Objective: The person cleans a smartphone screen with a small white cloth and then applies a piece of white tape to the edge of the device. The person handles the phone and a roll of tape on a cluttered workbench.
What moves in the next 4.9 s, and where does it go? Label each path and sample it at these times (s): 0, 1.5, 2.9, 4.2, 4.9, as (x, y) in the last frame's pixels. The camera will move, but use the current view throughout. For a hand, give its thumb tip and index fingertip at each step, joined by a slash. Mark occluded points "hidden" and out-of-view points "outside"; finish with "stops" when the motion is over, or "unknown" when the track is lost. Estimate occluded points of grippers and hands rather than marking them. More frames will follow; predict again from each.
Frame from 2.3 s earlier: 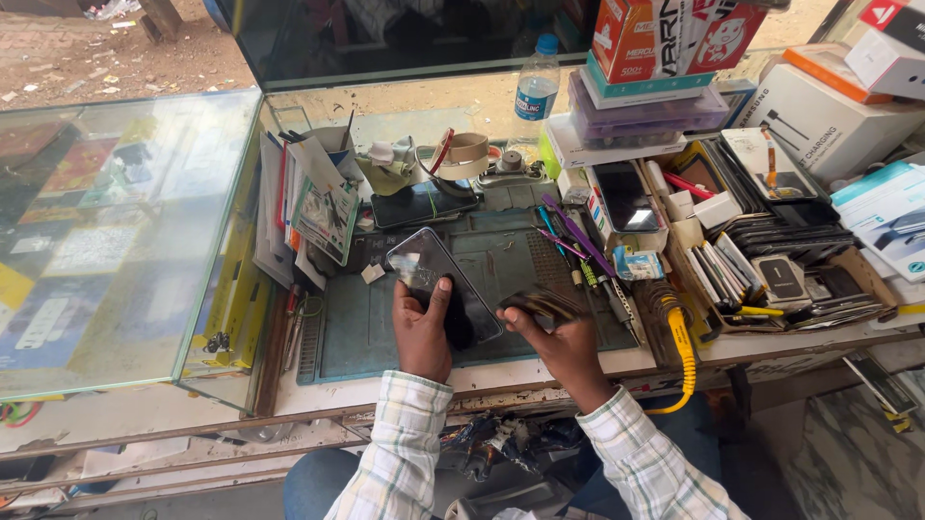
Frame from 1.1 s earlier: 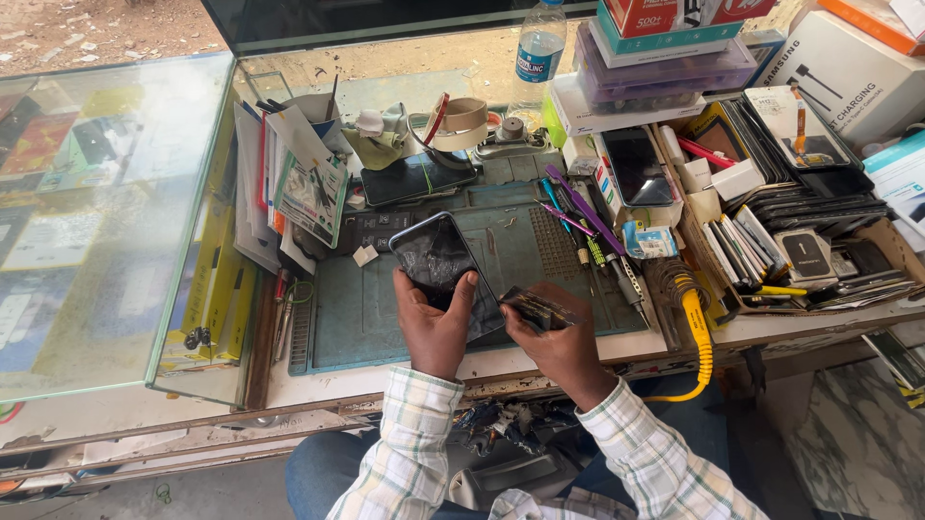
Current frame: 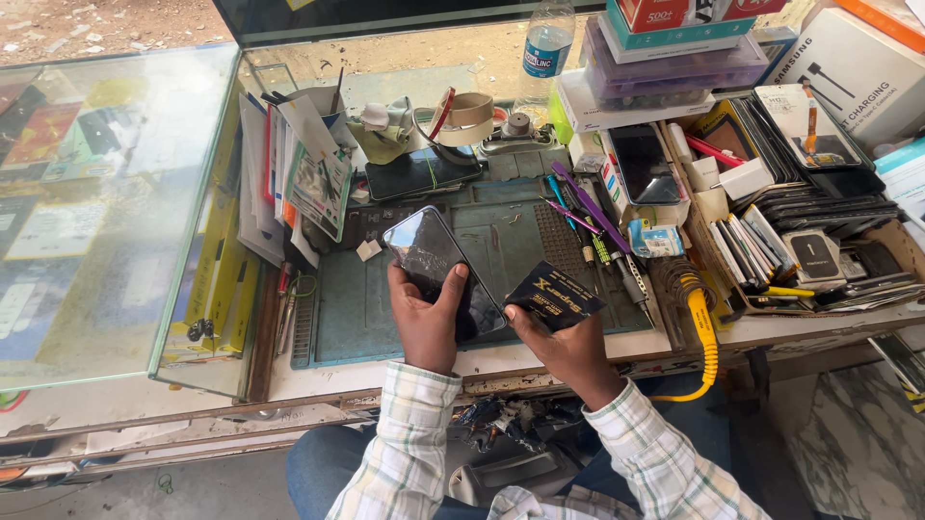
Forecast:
cracked smartphone: (442, 272) (477, 273) (496, 277) stops
black card with gold lettering: (554, 298) (552, 280) (506, 309) (508, 311) (518, 301)
bunch of flat packets and papers: (303, 179) (303, 179) (292, 155) (304, 199) (304, 199)
left hand: (462, 267)/(430, 250) (496, 277)/(454, 243) (303, 209)/(268, 186) (413, 259)/(397, 248) (446, 281)/(428, 272)
right hand: (512, 313)/(512, 304) (517, 289)/(519, 289) (510, 312)/(508, 290) (507, 311)/(505, 288) (511, 299)/(512, 284)

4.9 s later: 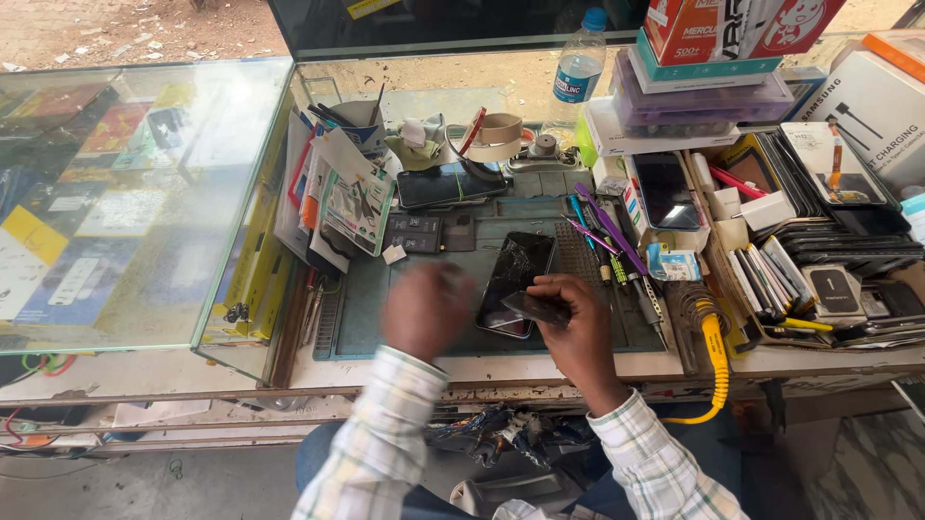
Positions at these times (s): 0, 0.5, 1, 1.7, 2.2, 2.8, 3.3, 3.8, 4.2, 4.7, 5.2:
black card with gold lettering: (536, 308) (535, 306) (534, 306) (532, 306) (530, 307) (530, 307) (528, 306) (532, 311) (533, 309) (536, 303) (554, 291)
translucent phone case: hidden hidden hidden hidden (321, 178) (320, 183) (274, 109) (352, 183) (364, 195) stops
bunch of flat packets and papers: (341, 196) (343, 190) (350, 187) (358, 183) (363, 181) (371, 169) stops
left hand: (469, 283)/(453, 273) (345, 237)/(315, 231) (344, 235)/(317, 227) (360, 235)/(327, 226) (316, 200)/(306, 213) (313, 191)/(293, 196) (269, 137)/(252, 156) (353, 208)/(332, 218) (352, 212)/(329, 214) (457, 277)/(442, 277) (534, 341)/(493, 301)

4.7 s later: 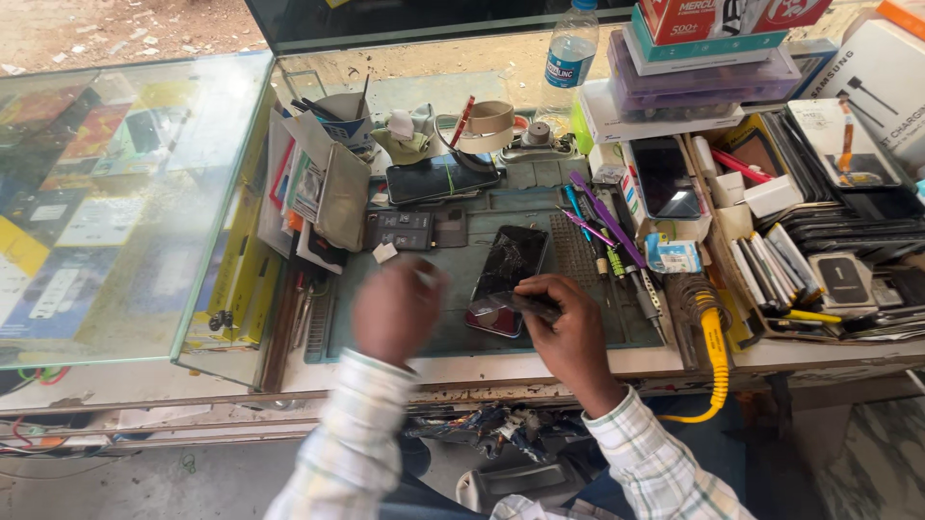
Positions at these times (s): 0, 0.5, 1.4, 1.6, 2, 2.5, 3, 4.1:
cracked smartphone: (509, 279) (512, 283) (507, 302) (507, 302) (507, 302) (507, 302) (504, 300) (425, 239)
black card with gold lettering: (525, 303) (543, 290) (536, 283) (539, 287) (535, 288) (546, 279) (565, 287) (554, 223)
small white square wipe: (384, 251) (384, 251) (387, 250) (363, 216) hidden hidden hidden hidden
left hand: (444, 277)/(429, 278) (523, 342)/(481, 302) (373, 245)/(375, 247) (350, 209)/(344, 206) (340, 171)/(338, 169) (498, 342)/(458, 269) (506, 349)/(469, 295) (438, 299)/(413, 244)
right hand: (524, 306)/(521, 291) (523, 298)/(530, 290) (514, 301)/(524, 294) (517, 302)/(527, 291) (515, 304)/(527, 294) (521, 297)/(529, 303) (533, 304)/(531, 294) (560, 252)/(579, 222)

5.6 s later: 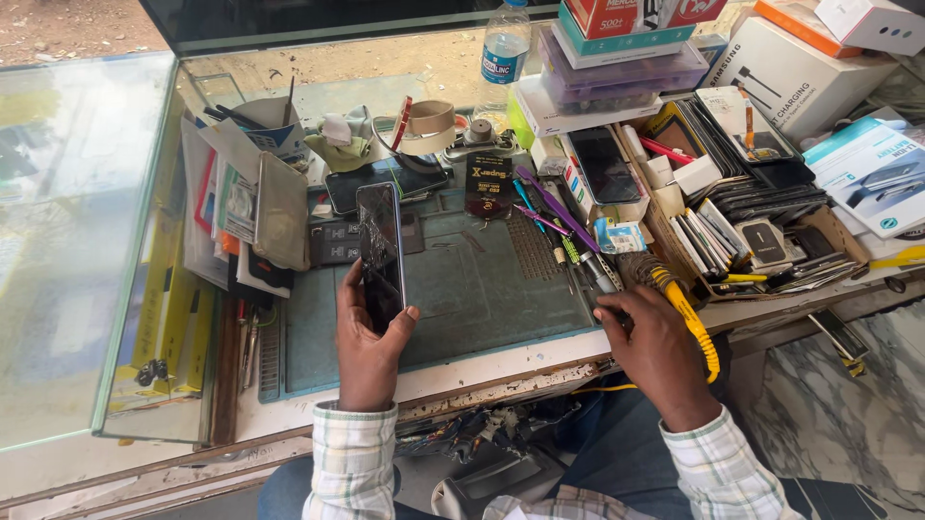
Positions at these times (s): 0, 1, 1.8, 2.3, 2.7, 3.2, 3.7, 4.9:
cracked smartphone: (380, 257) (384, 260) (392, 258) (403, 259) stops
yellow soldering iron: (676, 300) (692, 274) (677, 297) stops
purple brush: (558, 209) (558, 209) (558, 209) (558, 209) (558, 209) (548, 212) (556, 238) (556, 238)
left hand: (412, 311)/(368, 260) (414, 316)/(373, 260) (418, 312)/(376, 256) (426, 315)/(386, 256) stops
right hand: (598, 315)/(603, 300) (710, 298)/(707, 270) (574, 302)/(603, 263) (595, 287)/(588, 262) (583, 262)/(581, 238) (528, 256)/(540, 237) (569, 196)/(566, 195) (554, 206)/(574, 198)

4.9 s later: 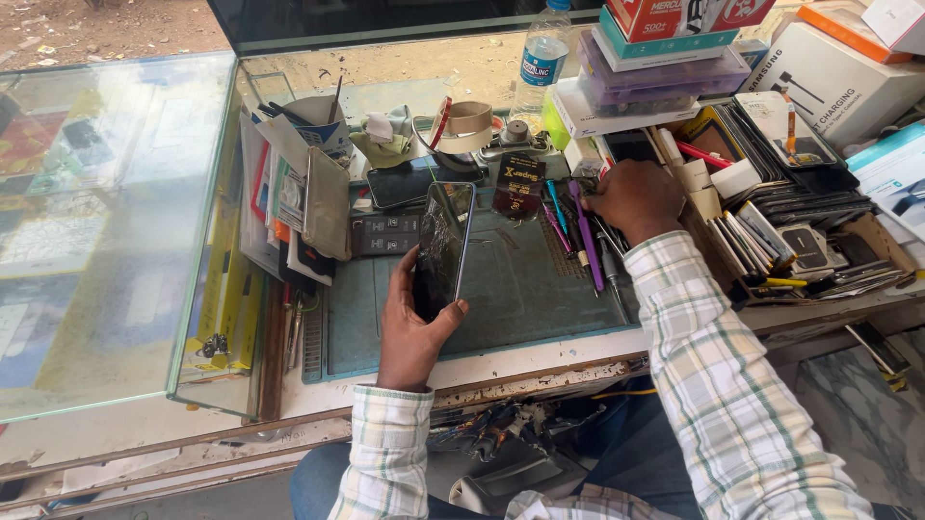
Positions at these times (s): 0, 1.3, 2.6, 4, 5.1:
cracked smartphone: (442, 253) (423, 270) (413, 283) (398, 298) (401, 301)
small silver pry tool: (600, 173) (509, 287) (539, 287) (502, 326) (492, 329)
left hand: (462, 304)/(424, 247) (447, 297)/(435, 278) (437, 284)/(411, 270) (418, 284)/(300, 254) (432, 286)/(343, 255)
right hand: (588, 205)/(608, 197) (515, 298)/(500, 269) (547, 280)/(509, 274) (484, 336)/(481, 322) (473, 332)/(470, 321)

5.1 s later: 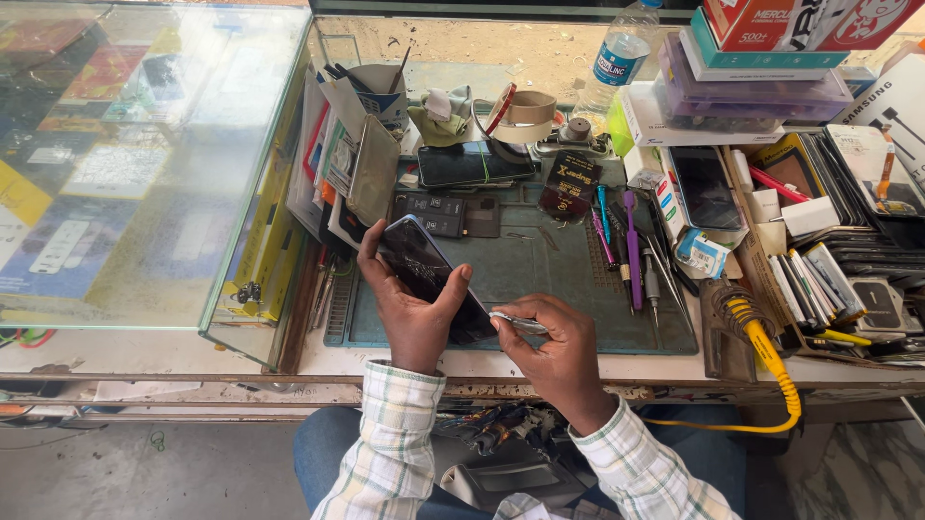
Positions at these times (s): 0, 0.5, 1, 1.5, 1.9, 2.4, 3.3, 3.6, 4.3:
cracked smartphone: (432, 277) (436, 277) (452, 277) (448, 278) (458, 284) (487, 288) (546, 295) (535, 287) (548, 305)
small silver pry tool: (519, 322) (520, 322) (516, 284) (515, 284) (521, 291) (558, 283) (584, 292) (596, 295) (606, 314)
left hand: (466, 268)/(384, 221) (475, 271)/(389, 221) (468, 269)/(404, 224) (470, 275)/(407, 229) (466, 263)/(433, 243) (524, 289)/(478, 253) (570, 322)/(535, 260) (510, 324)/(536, 248) (544, 300)/(542, 292)
right hand: (499, 322)/(498, 310) (500, 319)/(500, 309) (494, 282)/(497, 271) (492, 279)/(494, 269) (501, 283)/(501, 272) (530, 270)/(527, 253) (575, 295)/(557, 266) (571, 284)/(575, 263) (585, 302)/(590, 287)

